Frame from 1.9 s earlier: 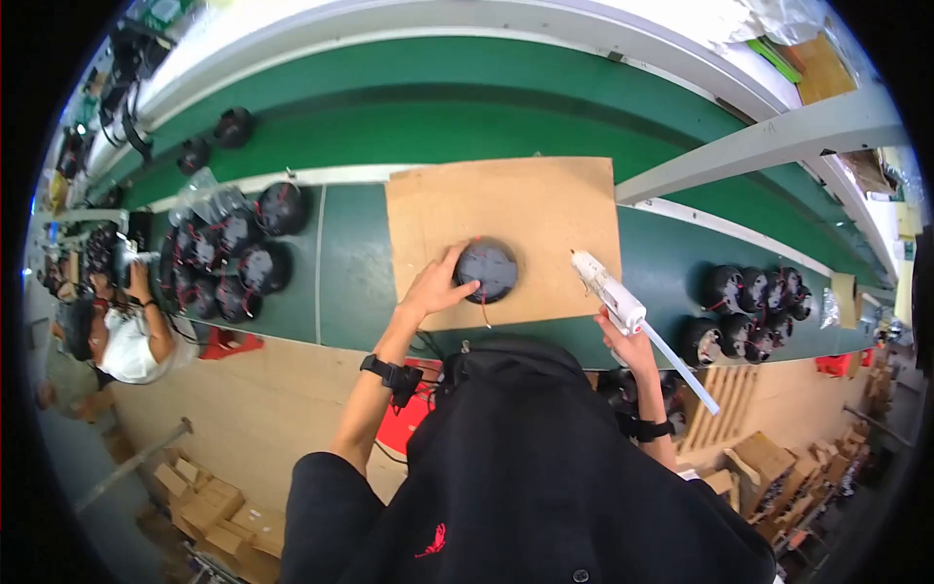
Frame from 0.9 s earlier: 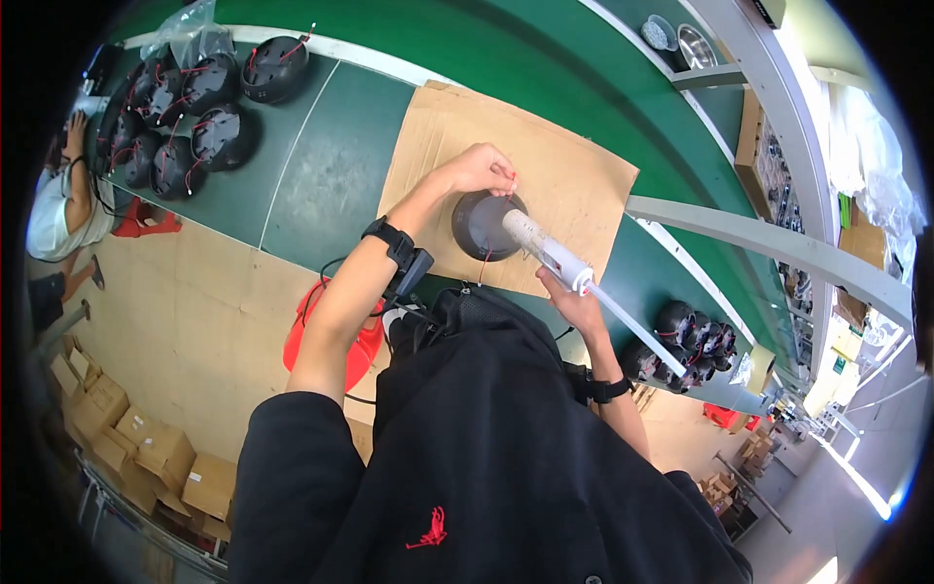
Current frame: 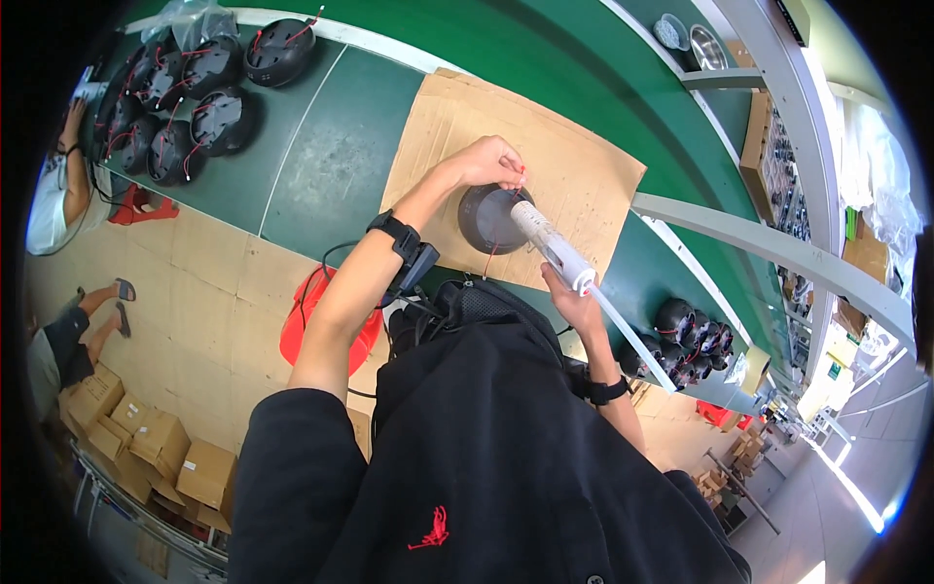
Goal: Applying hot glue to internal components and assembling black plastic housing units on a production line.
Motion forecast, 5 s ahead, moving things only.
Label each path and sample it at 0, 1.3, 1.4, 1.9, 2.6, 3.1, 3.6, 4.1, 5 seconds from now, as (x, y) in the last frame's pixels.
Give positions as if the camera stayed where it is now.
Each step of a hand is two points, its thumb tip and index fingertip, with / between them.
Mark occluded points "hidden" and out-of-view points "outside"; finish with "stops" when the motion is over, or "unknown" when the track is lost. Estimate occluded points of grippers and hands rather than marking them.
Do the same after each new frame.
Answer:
white hot glue gun: (555, 250) (552, 251) (553, 251) (555, 251) (554, 256) (550, 268) stops
left hand: (524, 180)/(525, 182) (524, 182)/(525, 182) (522, 183)/(524, 183) (490, 221)/(498, 215) (495, 216)/(490, 217) (481, 266)/(475, 268) (478, 267)/(473, 267) (478, 267)/(475, 268) (489, 197)/(478, 201)
right hand: (543, 267)/(549, 257) (542, 269)/(547, 260) (543, 269)/(548, 260) (544, 270)/(547, 260) (542, 277)/(546, 271) (541, 288)/(542, 278) stops

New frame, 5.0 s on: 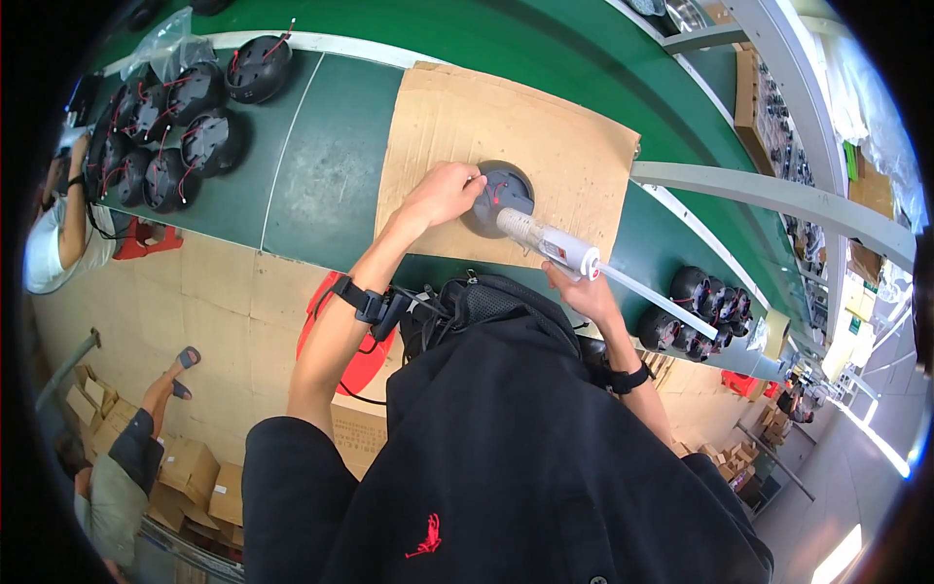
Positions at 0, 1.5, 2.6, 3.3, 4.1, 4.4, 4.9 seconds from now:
white hot glue gun: (552, 244) (575, 217) (618, 365) (584, 239) (583, 274) (554, 294) (559, 275)
round black plastic housing with red wires: (496, 199) (493, 198) (654, 288) (664, 281) stops
left hand: (484, 181)/(474, 187) (477, 239)/(490, 158) (621, 284)/(660, 260) (373, 258)/(364, 195) (362, 5)/outside outside outside
right hand: (545, 268)/(549, 257) (570, 246)/(577, 237) (604, 370)/(606, 364) (577, 257)/(583, 245) (569, 293)/(578, 293) (543, 312)/(554, 308) (548, 295)/(555, 290)

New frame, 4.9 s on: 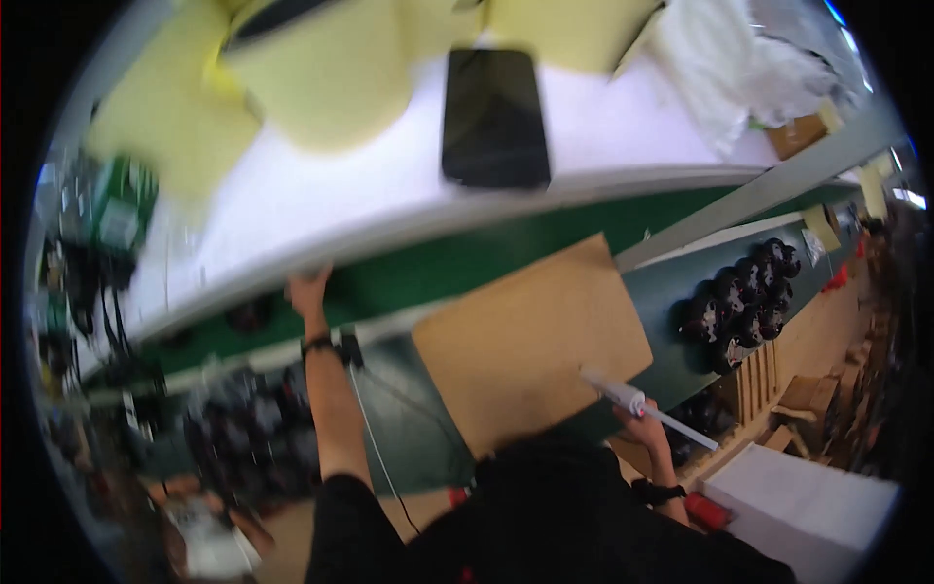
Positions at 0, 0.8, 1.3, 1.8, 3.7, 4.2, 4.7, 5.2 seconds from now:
white hot glue gun: (619, 394) (620, 391) (587, 393) (568, 394) hidden (570, 397) (575, 397) (590, 390)
left hand: (349, 257)/(311, 253) (501, 430)/(513, 404) (524, 417)/(515, 418) (526, 419)/(521, 418) (517, 412)/(513, 412) (507, 388)/(504, 389) (499, 406)/(494, 404) (537, 427)/(534, 422)
right hand: (618, 415)/(623, 406) (617, 413)/(619, 405) (590, 417)/(584, 405) (569, 412)/(568, 404) unknown

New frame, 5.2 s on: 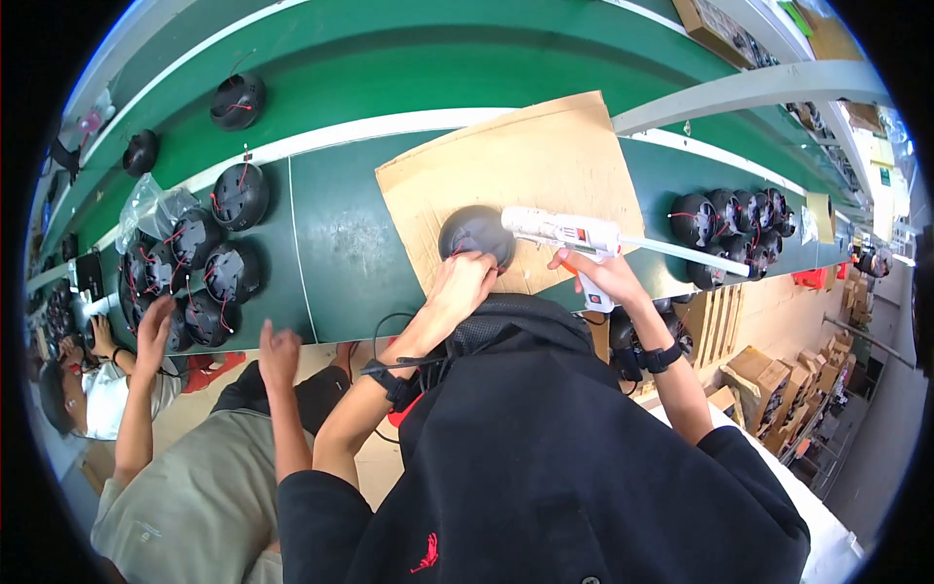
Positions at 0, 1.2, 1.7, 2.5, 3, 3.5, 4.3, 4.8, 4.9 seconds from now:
white hot glue gun: (563, 232) (550, 254) (551, 253) (553, 254) (552, 256) (552, 258) (561, 256) (544, 242) (539, 237)
left hand: (492, 273)/(488, 267) (497, 293)/(496, 288) (491, 283)/(493, 273) (472, 242)/(468, 236) (475, 240)/(472, 231) (476, 243)/(473, 233) (465, 249)/(455, 220) (485, 277)/(452, 205) (485, 274)/(455, 201)
right hand: (560, 255)/(553, 244) (550, 277)/(547, 265) (550, 276)/(550, 269) (551, 278)/(551, 269) (553, 280)/(554, 269) (550, 284)/(552, 270) (558, 279)/(556, 262) (542, 266)/(548, 254) (538, 261)/(546, 243)

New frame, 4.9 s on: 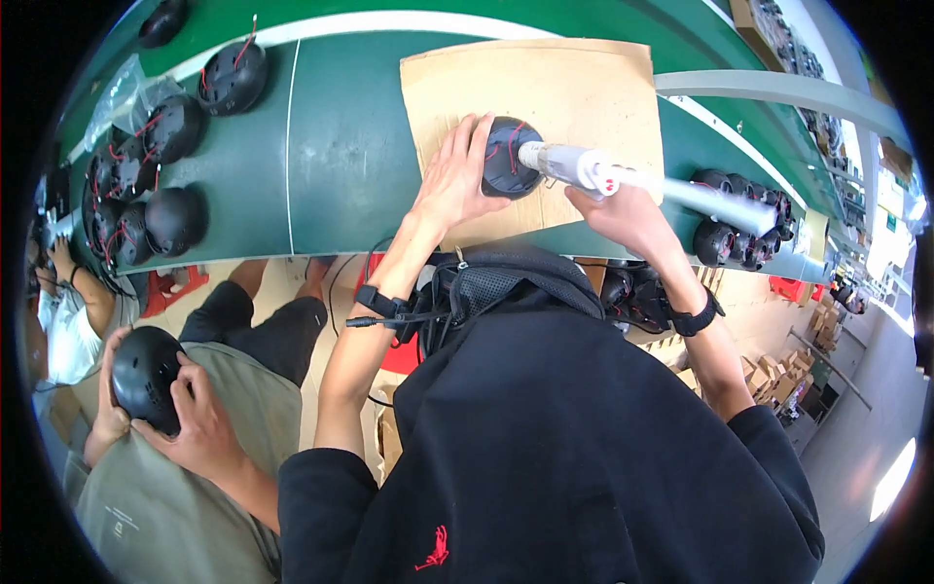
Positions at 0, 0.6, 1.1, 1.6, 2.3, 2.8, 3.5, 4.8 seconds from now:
white hot glue gun: (575, 168) (667, 237) (680, 300) (691, 249) (640, 209) (626, 196) (616, 200) (658, 215)
round black plastic housing with red wires: (505, 158) (523, 146) (686, 153) (695, 154) stops
round black plastic housing with red wires: outside outside outside outside outside outside outside (491, 178)
left hand: (503, 199)/(487, 113) (510, 187)/(503, 99) (662, 171)/(685, 121) (484, 112)/(446, 79) unknown
right hand: (571, 193)/(579, 177) (656, 250)/(660, 243) (664, 311)/(670, 299) (679, 273)/(682, 253) (627, 238)/(631, 219) (612, 222)/(616, 206) (606, 227)/(613, 218) (645, 237)/(644, 223)

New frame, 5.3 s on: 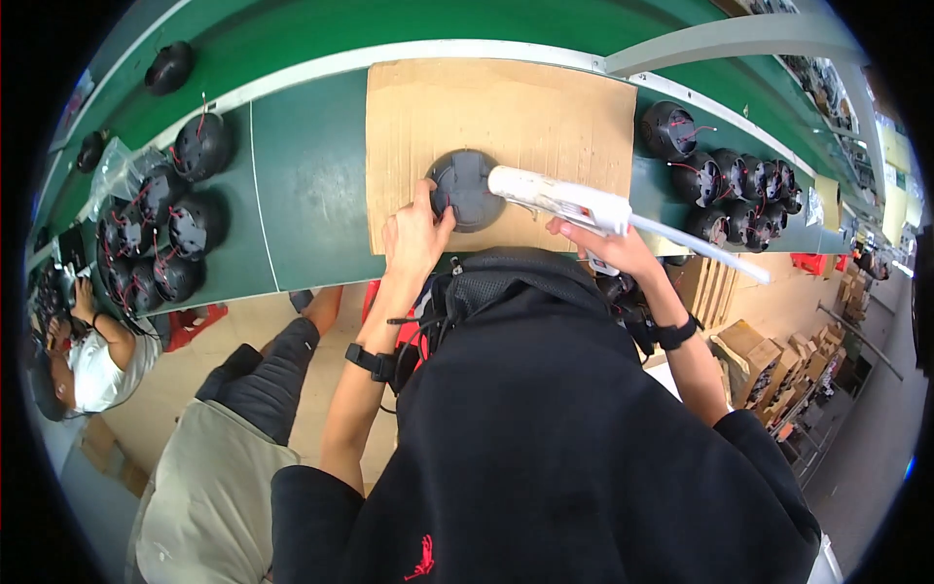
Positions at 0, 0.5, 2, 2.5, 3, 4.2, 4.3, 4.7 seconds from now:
white hot glue gun: (563, 200) (526, 187) (524, 188) (524, 187) (527, 188) (530, 188) (530, 187) (540, 195)
left hand: (451, 210)/(433, 191) (446, 211)/(446, 204) (449, 212)/(448, 204) (448, 212)/(449, 203) (435, 176)/(435, 166) (444, 164)/(445, 156) (440, 176)/(442, 168) (415, 210)/(417, 199)
right hand: (560, 227)/(553, 215) (526, 213)/(522, 200) (525, 212)/(523, 201) (524, 211)/(522, 200) (527, 212)/(525, 203) (528, 211)/(529, 203) (528, 211)/(527, 201) (537, 221)/(536, 205)

